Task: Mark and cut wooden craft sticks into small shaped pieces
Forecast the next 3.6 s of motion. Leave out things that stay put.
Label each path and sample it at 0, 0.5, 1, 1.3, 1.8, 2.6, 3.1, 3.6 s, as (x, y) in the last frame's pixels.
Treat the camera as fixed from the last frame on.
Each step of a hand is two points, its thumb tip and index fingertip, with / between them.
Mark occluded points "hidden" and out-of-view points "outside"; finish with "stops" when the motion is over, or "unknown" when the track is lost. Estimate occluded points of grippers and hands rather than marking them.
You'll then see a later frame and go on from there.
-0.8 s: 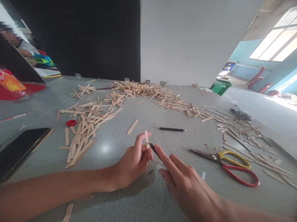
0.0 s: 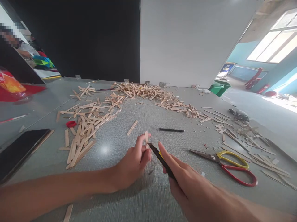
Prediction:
black utility knife: (162, 161) (159, 158) (161, 157) (159, 160) (165, 155) (163, 158) (167, 155) (160, 157)
right hand: (171, 178)/(155, 146) (168, 171)/(158, 149) (170, 167)/(158, 149) (172, 171)/(159, 148) (172, 170)/(159, 152) (170, 172)/(158, 152) (168, 174)/(156, 154) (169, 172)/(157, 150)

